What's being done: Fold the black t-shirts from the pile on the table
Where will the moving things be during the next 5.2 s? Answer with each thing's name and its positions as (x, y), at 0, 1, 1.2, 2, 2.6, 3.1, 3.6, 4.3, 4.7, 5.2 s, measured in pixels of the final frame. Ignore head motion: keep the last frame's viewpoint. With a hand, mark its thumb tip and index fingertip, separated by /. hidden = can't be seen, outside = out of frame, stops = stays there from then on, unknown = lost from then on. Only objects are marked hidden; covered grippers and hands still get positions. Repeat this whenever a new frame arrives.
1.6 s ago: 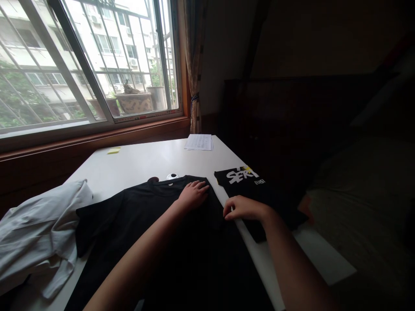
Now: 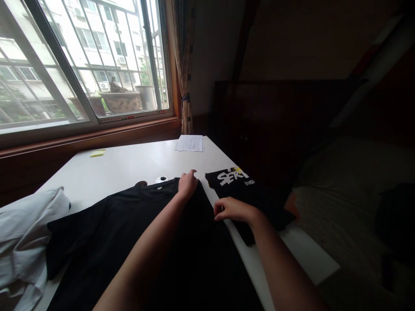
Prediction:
black Nike t-shirt: (162, 257) (163, 260) (163, 261) (164, 263) (164, 261) (167, 260) (168, 260) (168, 259) (170, 264) (169, 270)
left hand: (196, 180)/(197, 172) (203, 194)/(204, 182) (203, 194)/(204, 182) (210, 205)/(211, 193) (206, 195)/(205, 181) (205, 193)/(205, 180) (205, 191)/(205, 179) unknown
right hand: (217, 220)/(217, 217) (216, 223)/(222, 225) (212, 215)/(219, 215) (220, 213)/(224, 215) (219, 220)/(225, 220) (215, 215)/(221, 213) (213, 218)/(220, 213) (203, 231)/(207, 223) (205, 234)/(208, 224) (203, 220)/(212, 222)

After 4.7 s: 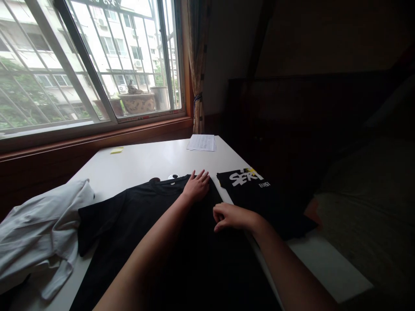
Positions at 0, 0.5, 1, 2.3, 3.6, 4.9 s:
black Nike t-shirt: (180, 257) (180, 264) (178, 267) (160, 272) (170, 267) (168, 262)
left hand: (209, 185)/(211, 176) (157, 199)/(161, 188) (109, 214)/(105, 200) (128, 244)/(140, 233) (106, 244)/(99, 245) (129, 239)/(135, 216)
right hand: (215, 233)/(218, 223) (214, 219)/(223, 222) (216, 224)/(223, 221) (144, 194)/(141, 198) (142, 191)/(145, 183) (132, 189)/(135, 187)

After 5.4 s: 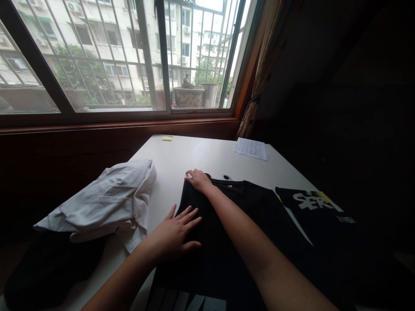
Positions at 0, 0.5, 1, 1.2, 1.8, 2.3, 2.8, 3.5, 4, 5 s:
black Nike t-shirt: (226, 266) (225, 265) (222, 264) (222, 265) (225, 272) (223, 272) (219, 259) (212, 242) (212, 240) (216, 248)
left hand: (200, 242)/(204, 217) (198, 219)/(199, 202) (195, 218)/(196, 200) (192, 218)/(194, 201) (199, 219)/(200, 201) (203, 206)/(200, 192) (206, 191)/(200, 179) (199, 180)/(193, 171) (198, 179)/(192, 170) unknown
right hand: (185, 178)/(186, 174) (185, 178)/(187, 173) (190, 175)/(185, 175) (202, 174)/(195, 170) (256, 201)/(254, 189) (240, 198)/(240, 187) (228, 190)/(230, 180) (218, 179)/(220, 170) (217, 177)/(219, 169) (238, 209)/(239, 192)

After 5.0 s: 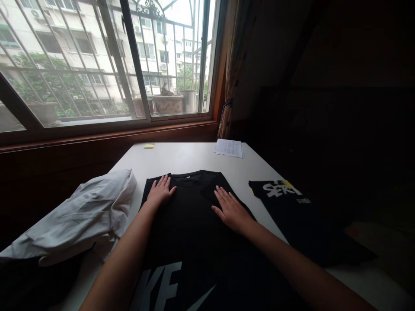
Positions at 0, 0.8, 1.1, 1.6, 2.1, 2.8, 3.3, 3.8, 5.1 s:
black Nike t-shirt: (196, 246) (207, 241) (206, 240) (208, 240) (211, 237) (218, 233) (222, 237) (227, 249) (226, 251)
right hand: (213, 206)/(215, 191) (235, 207)/(229, 193) (244, 208)/(242, 194) (287, 268)/(277, 250) (313, 244)/(314, 245) (309, 230)/(307, 217) (300, 201)/(303, 193) (292, 197)/(300, 189) unknown

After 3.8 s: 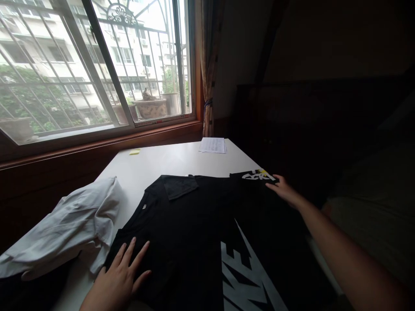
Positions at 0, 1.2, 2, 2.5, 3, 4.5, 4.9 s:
black Nike t-shirt: (211, 238) (210, 239) (201, 232) (199, 230) (198, 228) (197, 230) (196, 233)
left hand: (146, 273)/(148, 244) (149, 233)/(148, 217) (155, 193)/(152, 185) (160, 190)/(160, 181) (182, 187)/(180, 178) (149, 259)/(157, 234) (145, 264)/(151, 239)

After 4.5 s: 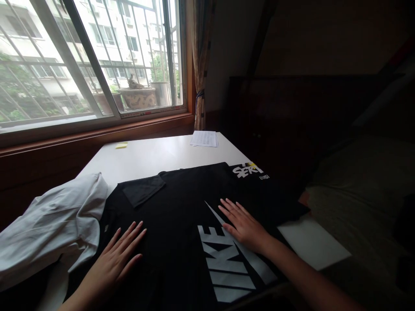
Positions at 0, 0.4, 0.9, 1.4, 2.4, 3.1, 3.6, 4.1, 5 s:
black Nike t-shirt: (188, 225) (187, 228) (188, 227) (188, 227) (190, 228) (193, 211) (199, 205) (196, 212) (204, 227)
left hand: (139, 256)/(147, 231) (135, 262)/(141, 237) (136, 262)/(142, 236) (136, 261)/(143, 236) (128, 183)/(129, 182) (124, 165)/(129, 160) unknown
right hand: (225, 226)/(217, 207) (223, 203)/(222, 187) (226, 176)/(229, 169) (219, 170)/(219, 165) (224, 162)/(223, 162) (233, 140)/(230, 138) (248, 134)/(246, 132) (263, 148)/(263, 144) (296, 189)/(295, 187)

